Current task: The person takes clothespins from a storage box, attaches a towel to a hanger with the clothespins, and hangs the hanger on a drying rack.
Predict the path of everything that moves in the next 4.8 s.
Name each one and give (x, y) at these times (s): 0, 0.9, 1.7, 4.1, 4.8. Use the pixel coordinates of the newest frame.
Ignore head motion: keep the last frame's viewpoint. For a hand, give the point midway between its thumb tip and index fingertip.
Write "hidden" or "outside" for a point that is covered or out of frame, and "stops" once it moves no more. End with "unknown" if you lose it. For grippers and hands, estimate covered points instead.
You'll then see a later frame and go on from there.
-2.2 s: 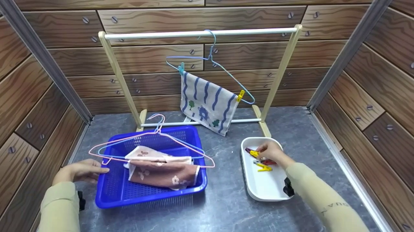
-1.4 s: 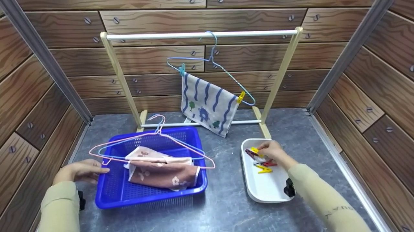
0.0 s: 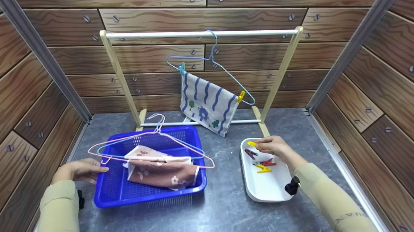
yellow clothespin: (252, 144) (248, 143) (244, 137) (234, 144) (236, 146)
left hand: (117, 174) (118, 174) (118, 174) (97, 154) (109, 152)
right hand: (259, 146) (254, 145) (251, 139) (242, 146) (244, 147)

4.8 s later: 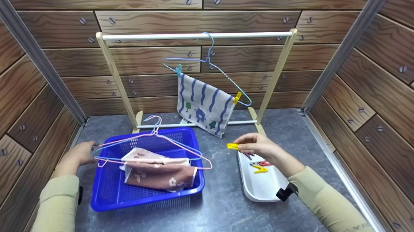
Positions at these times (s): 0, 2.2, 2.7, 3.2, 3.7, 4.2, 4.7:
pink wire hanger: (154, 142) (144, 145) (143, 151) (141, 159) (142, 156) (147, 153) (142, 144)
left hand: (105, 155) (94, 190) (99, 184) (102, 181) (96, 186) (98, 177) (94, 173)

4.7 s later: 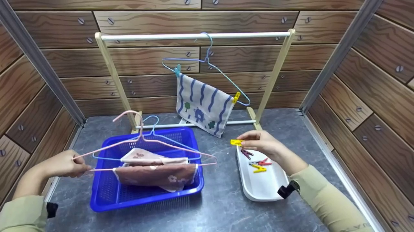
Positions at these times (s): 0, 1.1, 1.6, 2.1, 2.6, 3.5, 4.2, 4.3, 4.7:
pink wire hanger: (142, 144) (150, 113) (153, 100) (149, 87) (147, 67) (178, 65) (196, 71) (199, 71) (205, 73)
brown floral towel: (156, 175) (157, 160) (157, 155) (159, 145) (164, 132) (185, 129) (198, 131) (200, 132) (205, 132)
left hand: (94, 173) (97, 153) (97, 143) (99, 132) (101, 120) (124, 113) (141, 114) (143, 115) (149, 114)

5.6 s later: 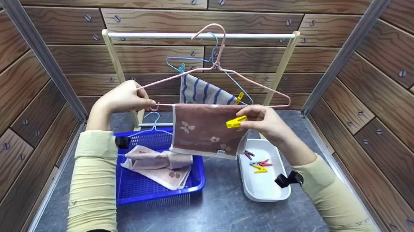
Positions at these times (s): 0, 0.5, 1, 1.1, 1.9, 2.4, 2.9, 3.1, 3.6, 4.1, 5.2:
yellow clothespin: (236, 122) (231, 115) (215, 108) (211, 107) (185, 103) (181, 106) (180, 108) (179, 108) stops
pink wire hanger: (216, 69) (217, 69) (219, 70) (219, 70) (221, 73) (221, 75) (221, 77) (221, 77) (221, 75) (219, 74) (215, 75)
right hand: (244, 124) (239, 115) (223, 109) (219, 108) (191, 103) (186, 105) (183, 108) (182, 108) (182, 107) (183, 107) (187, 106)

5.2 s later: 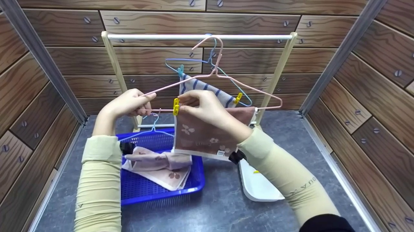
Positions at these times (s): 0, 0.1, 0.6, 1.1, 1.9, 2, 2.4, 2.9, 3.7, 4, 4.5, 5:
yellow clothespin: (176, 107) (176, 107) (175, 107) (173, 108) (170, 107) (170, 108) (168, 108) (167, 108) (166, 108) stops
pink wire hanger: (214, 76) (214, 76) (212, 76) (209, 76) (206, 75) (206, 75) (203, 75) (202, 76) (200, 77) (200, 78) stops
left hand: (160, 109) (159, 109) (159, 113) (157, 116) (155, 116) (154, 116) (153, 116) (152, 117) stops
right hand: (187, 107) (188, 107) (193, 106) (205, 105) (234, 101) (238, 102) (248, 104) (260, 105) (265, 113) (267, 116) (268, 123) (265, 131)

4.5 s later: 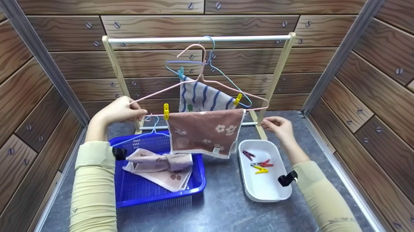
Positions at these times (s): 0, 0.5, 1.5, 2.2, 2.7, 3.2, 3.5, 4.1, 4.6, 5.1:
right hand: (268, 124) (266, 131) (258, 149) (257, 157) (257, 160) (257, 160) (255, 161) (255, 161) (255, 159) (256, 157)

